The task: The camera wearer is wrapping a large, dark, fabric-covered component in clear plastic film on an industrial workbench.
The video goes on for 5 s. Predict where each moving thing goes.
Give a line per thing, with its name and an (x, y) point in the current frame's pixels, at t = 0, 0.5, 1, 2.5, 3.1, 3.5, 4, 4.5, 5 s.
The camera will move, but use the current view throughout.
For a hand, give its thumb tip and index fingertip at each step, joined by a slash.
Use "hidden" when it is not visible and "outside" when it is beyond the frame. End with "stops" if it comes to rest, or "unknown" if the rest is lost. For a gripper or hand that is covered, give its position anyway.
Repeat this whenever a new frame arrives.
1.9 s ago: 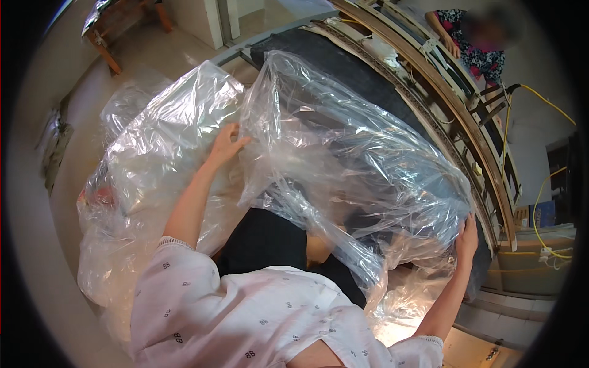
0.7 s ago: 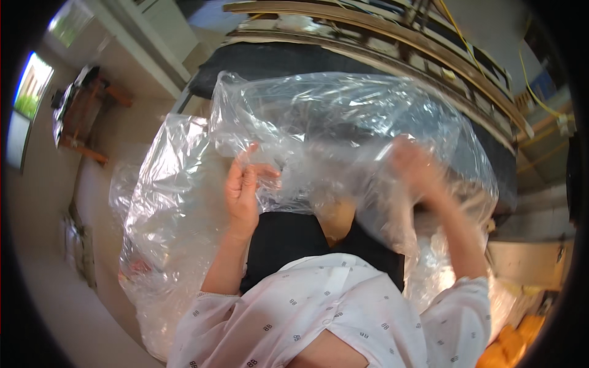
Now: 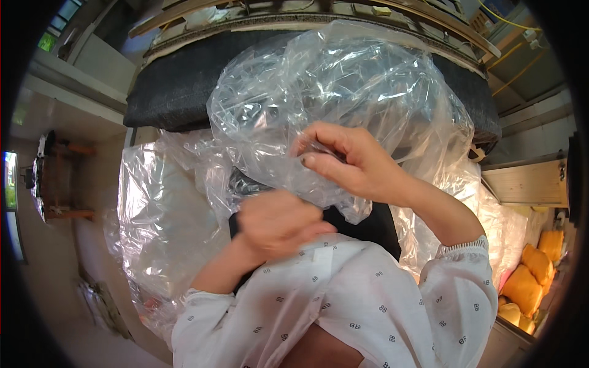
clear plastic film sheet: (331, 115) (324, 132) (298, 139) (421, 123) (354, 128) (300, 125) (279, 132) (272, 128) (320, 138)
left hand: (326, 218)/(317, 206) (286, 170)/(283, 162) (251, 195)/(245, 186) (133, 93)/(130, 92) (125, 106)/(122, 108) (140, 77)/(141, 77) (136, 74)/(136, 74) (140, 71)/(139, 72) (136, 79)/(134, 79)
right hand: (312, 161)/(301, 153) (306, 186)/(296, 177) (289, 204)/(274, 189) (561, 120)/(563, 123) (486, 94)/(486, 91) (454, 50)/(450, 44) (244, 166)/(243, 152) (409, 185)/(384, 172) (485, 202)/(484, 187)

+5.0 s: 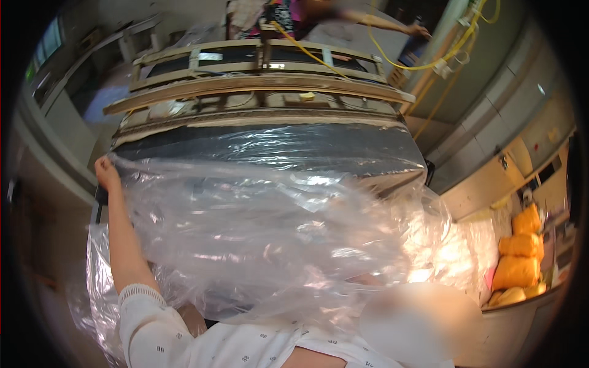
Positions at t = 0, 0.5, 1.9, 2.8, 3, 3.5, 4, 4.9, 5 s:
clear plastic film sheet: (267, 216) (327, 194) (290, 200) (293, 193) (265, 190) (257, 187) (259, 188) (295, 199) (298, 197)
left hand: (106, 157)/(103, 157) (134, 147)/(133, 148) (84, 177)/(82, 176) (63, 217)/(67, 213) (74, 167)/(78, 163) (132, 131)/(132, 133) (127, 133)/(123, 135) (87, 144)/(82, 138) (93, 142)/(87, 134)
right hand: (426, 228)/(423, 217) (506, 159)/(513, 149) (372, 135)/(374, 134) (383, 109)/(383, 106) (399, 100)/(399, 96) (394, 115)/(396, 119) (399, 117)/(406, 119) (373, 145)/(376, 152) (371, 147)/(375, 155)

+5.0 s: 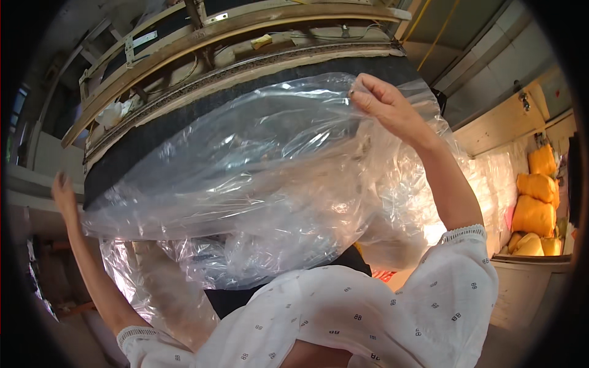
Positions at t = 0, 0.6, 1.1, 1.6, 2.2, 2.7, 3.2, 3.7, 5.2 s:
clear plastic film sheet: (262, 179) (321, 196) (305, 210) (321, 209) (320, 208) (345, 156) (272, 176) (244, 176) (315, 168)
left hand: (66, 176)/(60, 171) (216, 150)/(211, 150) (105, 193)/(105, 194) (101, 195)/(100, 196) (98, 195)/(98, 197) (100, 197)/(102, 203) (111, 171)/(110, 175) (113, 152)/(110, 156) (94, 180)/(91, 183)
right hand: (355, 94)/(363, 103) (414, 188)/(420, 188) (387, 226)/(390, 214) (436, 218)/(436, 216) (442, 201)/(439, 206) (452, 77)/(449, 71) (424, 76)/(423, 80) (258, 150)/(256, 134) (418, 122)/(416, 106)

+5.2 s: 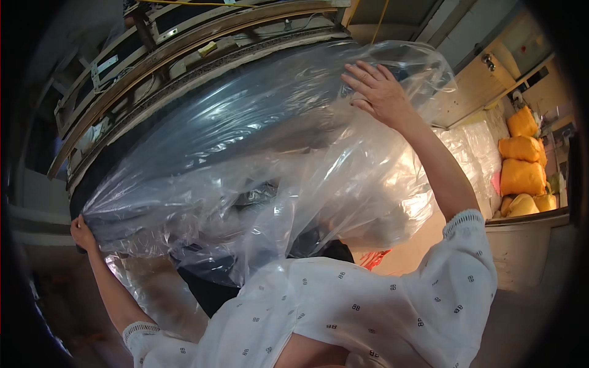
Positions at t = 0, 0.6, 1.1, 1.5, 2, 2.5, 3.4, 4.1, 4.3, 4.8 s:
clear plastic film sheet: (267, 161) (252, 155) (250, 158) (245, 165) (233, 151) (235, 144) (240, 155) (271, 174) (266, 190) (301, 163)
left hand: (79, 216)/(77, 219) (76, 224)/(75, 227) (67, 266)/(66, 265) (72, 274)/(71, 273) (69, 199)/(70, 200) (70, 189)/(70, 195) (53, 218)/(50, 218) (191, 142)/(191, 147) (110, 218)/(110, 219) (84, 241)/(88, 248)
right hand: (357, 93)/(350, 78) (325, 60)/(327, 59) (314, 51)/(316, 49) (316, 40)/(317, 38) (325, 33)/(328, 34) (324, 31)/(335, 32) (326, 56)/(333, 63) (371, 136)/(372, 135) (393, 197)/(391, 196) (419, 16)/(413, 16)

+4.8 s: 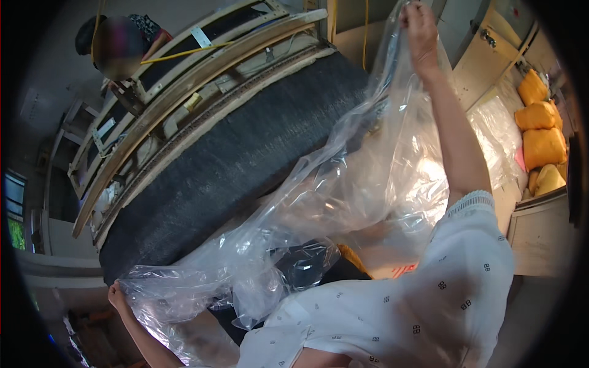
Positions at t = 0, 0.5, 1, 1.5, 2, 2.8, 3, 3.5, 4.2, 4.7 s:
clear plastic film sheet: (308, 202) (269, 182) (225, 233) (238, 212) (219, 259) (258, 196) (255, 190) (251, 184) (253, 199) (220, 203)
left hand: (115, 282)/(120, 287) (107, 261)/(109, 265) (107, 245)/(108, 248) (105, 240)/(105, 242) (107, 237)/(107, 238) (108, 252)/(109, 254) (111, 266)/(111, 266) (110, 267)/(110, 267) (108, 335)/(107, 332) (100, 321)/(98, 317)
right hand: (410, 10)/(403, 10) (358, 63)/(363, 57) (355, 53)/(358, 49) (209, 269)/(198, 258) (363, 262)/(343, 263) (389, 105)/(382, 104) (391, 150)/(396, 153) (315, 68)/(324, 66) (294, 83)/(299, 80) (290, 24)/(289, 26)

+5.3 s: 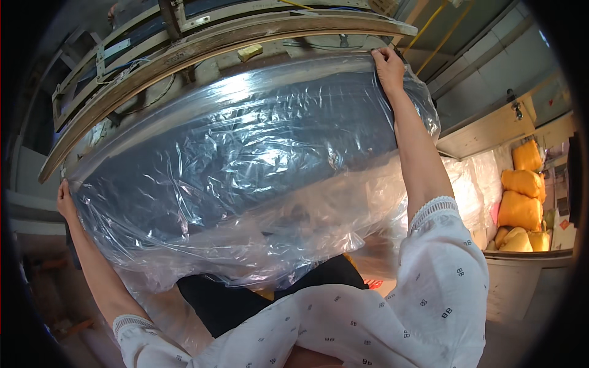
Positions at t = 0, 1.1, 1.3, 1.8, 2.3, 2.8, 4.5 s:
clear plastic film sheet: (253, 170) (263, 172) (252, 188) (285, 222) (329, 216) (357, 201) (256, 200)
left hand: (64, 182)/(65, 181) (37, 230)/(37, 225) (44, 283)/(43, 276) (82, 304)/(73, 296) (324, 150)/(330, 135) (307, 135)/(305, 122) (70, 205)/(69, 206)
right hand: (374, 52)/(377, 52) (384, 73)/(376, 76) (354, 91)/(347, 89) (321, 148)/(318, 134) (342, 182)/(335, 149) (360, 136)/(362, 126) (424, 79)/(422, 81)

